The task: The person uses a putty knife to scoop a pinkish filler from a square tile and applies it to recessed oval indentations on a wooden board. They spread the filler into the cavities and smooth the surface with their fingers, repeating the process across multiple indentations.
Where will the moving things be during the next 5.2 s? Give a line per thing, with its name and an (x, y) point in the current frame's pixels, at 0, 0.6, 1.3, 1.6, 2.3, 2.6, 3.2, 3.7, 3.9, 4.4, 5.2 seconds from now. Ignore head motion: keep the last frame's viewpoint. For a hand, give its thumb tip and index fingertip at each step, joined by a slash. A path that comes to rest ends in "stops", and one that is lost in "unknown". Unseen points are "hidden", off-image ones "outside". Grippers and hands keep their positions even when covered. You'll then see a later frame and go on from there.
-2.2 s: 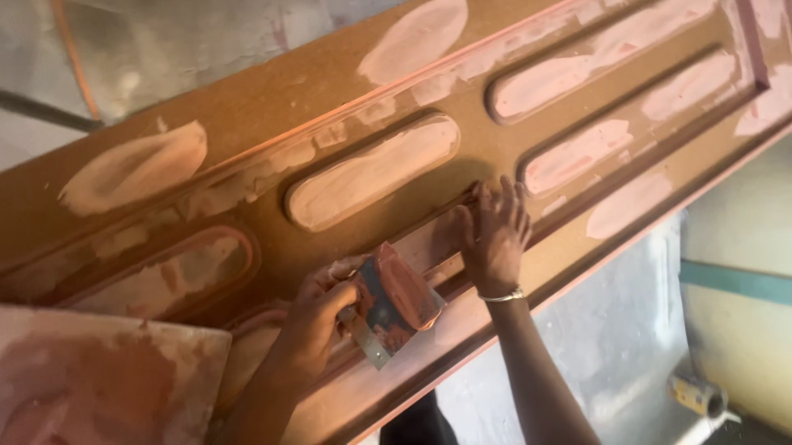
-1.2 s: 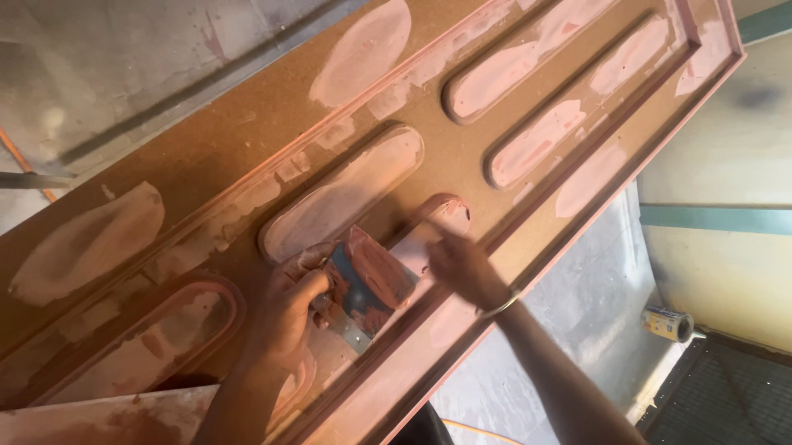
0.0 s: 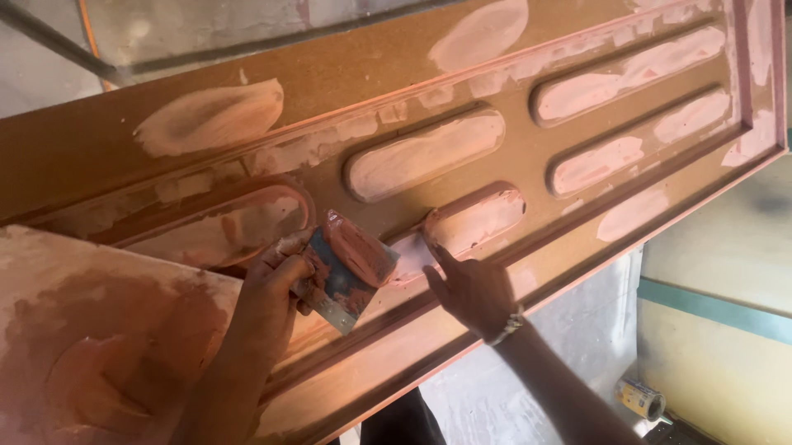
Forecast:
flat metal putty knife with pink filler: (345, 271) (325, 268) (322, 283) (299, 299) (360, 374) (360, 366) (349, 338) (348, 311) (349, 306) (402, 310) (346, 247)
left hand: (307, 259)/(323, 241) (282, 262)/(296, 239) (281, 286)/(303, 254) (260, 306)/(275, 267) (333, 348)/(354, 316) (323, 335)/(346, 304) (321, 319)/(343, 297) (312, 299)/(326, 272) (313, 292)/(325, 270) (373, 285)/(391, 269) (317, 214)/(338, 191)
right hand: (435, 266)/(435, 227) (372, 297)/(385, 243) (406, 266)/(411, 209) (383, 285)/(368, 228) (443, 346)/(383, 344) (411, 382)/(352, 335) (409, 281)/(382, 249) (461, 243)/(440, 197) (473, 238)/(461, 185) (489, 311)/(471, 244) (443, 226)/(428, 201)

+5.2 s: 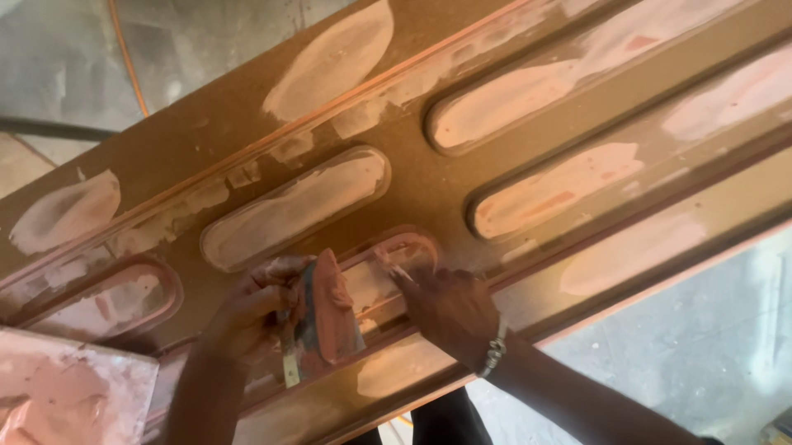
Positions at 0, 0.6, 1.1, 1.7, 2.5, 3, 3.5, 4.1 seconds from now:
flat metal putty knife with pink filler: (319, 319) (378, 348) (370, 325) (342, 310) (333, 300) (256, 367) outside outside
left hand: (288, 292)/(310, 267) (354, 310)/(375, 293) (342, 299)/(371, 277) (325, 290)/(350, 268) (303, 287)/(325, 262) (216, 358)/(243, 321) (216, 433)/(253, 415) (235, 424)/(261, 397)
right hand: (412, 289)/(393, 265) (436, 360)/(393, 297) (428, 289)/(403, 281) (428, 308)/(402, 294) (445, 294)/(439, 241) (329, 345)/(369, 295) outside/(256, 436) (408, 344)/(416, 292)

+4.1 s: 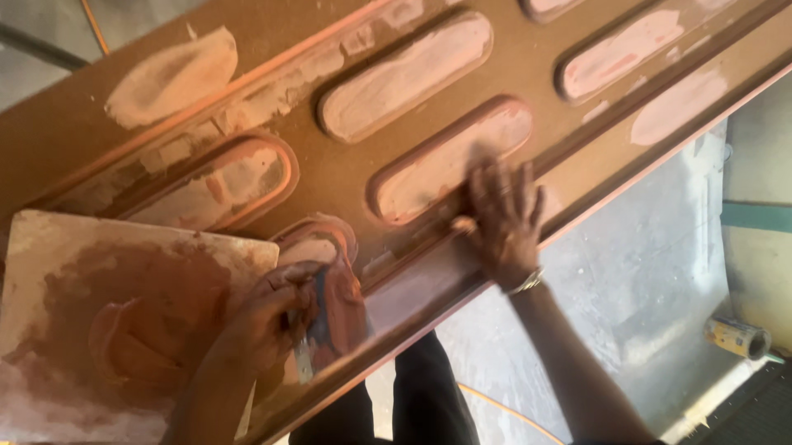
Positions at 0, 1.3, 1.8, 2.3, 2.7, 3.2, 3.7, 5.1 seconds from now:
flat metal putty knife with pink filler: (330, 319) (271, 300) (385, 295) (386, 302) (380, 304) (369, 321) (376, 272) (287, 274)
left hand: (304, 299)/(326, 274) (238, 288)/(261, 264) (360, 275)/(385, 260) (363, 275)/(387, 256) (348, 283)/(368, 264) (344, 282)/(370, 267) (354, 248)/(376, 235) (253, 280)/(264, 261)
right hand: (458, 227)/(473, 171) (383, 260)/(360, 215) (446, 271)/(393, 244) (457, 307)/(423, 270) (406, 268)/(408, 207) (429, 315)/(367, 277) (433, 281)/(386, 261) (356, 154)/(314, 131)

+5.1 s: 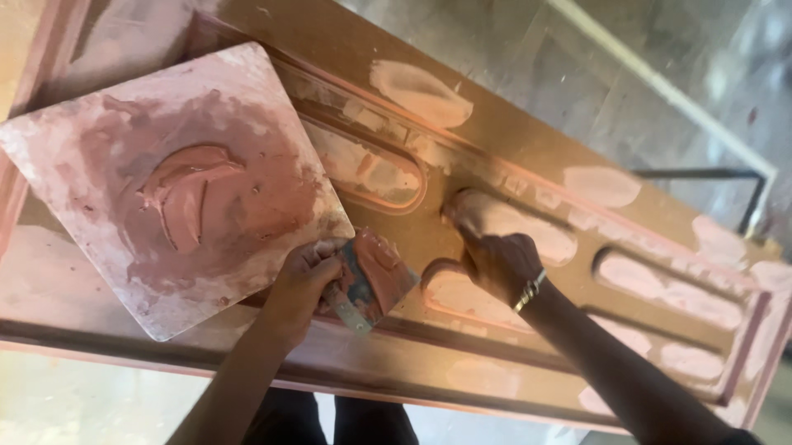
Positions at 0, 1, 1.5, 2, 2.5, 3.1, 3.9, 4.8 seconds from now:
flat metal putty knife with pink filler: (369, 281) (413, 328) (434, 350) (461, 369) (489, 366) (483, 354) (545, 354) (504, 342)
left hand: (343, 259)/(362, 255) (374, 326)/(386, 303) (396, 346)/(409, 328) (429, 377)/(440, 356) (457, 377)/(464, 359) (449, 368)/(460, 349) (516, 343)/(522, 318) (470, 344)/(480, 326)
right hand: (466, 254)/(457, 216) (484, 242)/(461, 202) (489, 218)/(469, 201) (478, 221)/(438, 207) (504, 206)/(458, 205) (534, 197)/(486, 202) (611, 358)/(567, 356) (542, 222)/(511, 224)

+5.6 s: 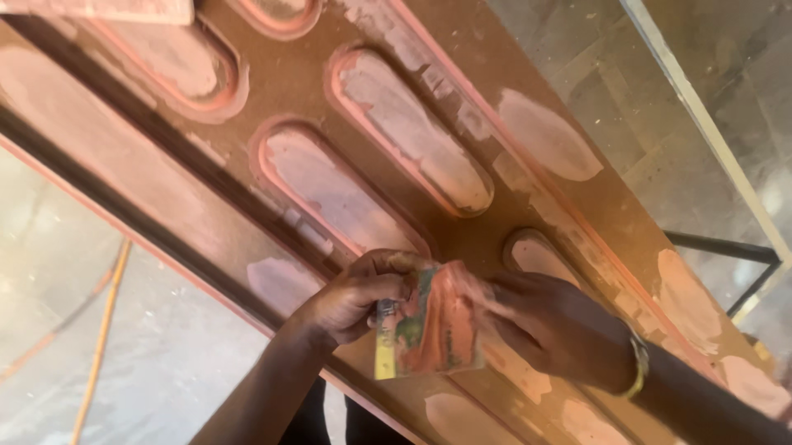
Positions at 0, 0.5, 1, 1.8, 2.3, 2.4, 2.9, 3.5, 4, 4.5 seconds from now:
flat metal putty knife with pink filler: (428, 321) (427, 335) (392, 276) (359, 224) (364, 213) (364, 219) (366, 208) (369, 193) (362, 188) (348, 188)
left hand: (404, 289)/(432, 270) (411, 300)/(445, 288) (391, 241)/(398, 246) (345, 190)/(372, 191) (361, 178)/(379, 184) (366, 181)/(385, 190) (370, 170)/(391, 185) (371, 156)/(393, 172) (364, 151)/(384, 162) (349, 150)/(371, 160)
right hand: (491, 326)/(463, 285) (485, 390)/(479, 316) (409, 365)/(402, 312) (404, 267)/(430, 260) (412, 290)/(461, 265) (390, 279)/(437, 255) (420, 298)/(445, 262) (434, 281)/(450, 275) (428, 238)/(469, 274) (415, 233)/(477, 253)

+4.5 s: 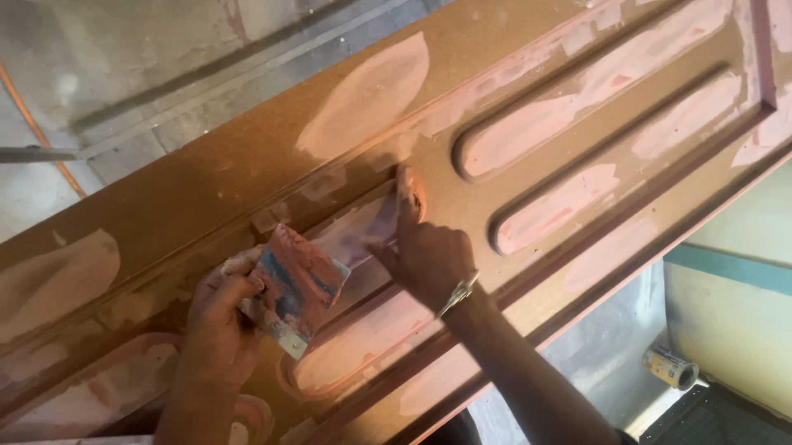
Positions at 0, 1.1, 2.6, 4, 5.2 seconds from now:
flat metal putty knife with pink filler: (295, 288) (259, 252) (339, 368) (162, 310) (213, 302)
left hand: (254, 280)/(271, 253) (210, 254)/(222, 234) (304, 340)/(327, 317) (108, 310)/(124, 282) (161, 305)/(178, 275)
right hand: (363, 240)/(409, 170) (396, 213)/(425, 146) (410, 399)/(343, 346) (320, 230)/(345, 185) (310, 274)/(305, 213)

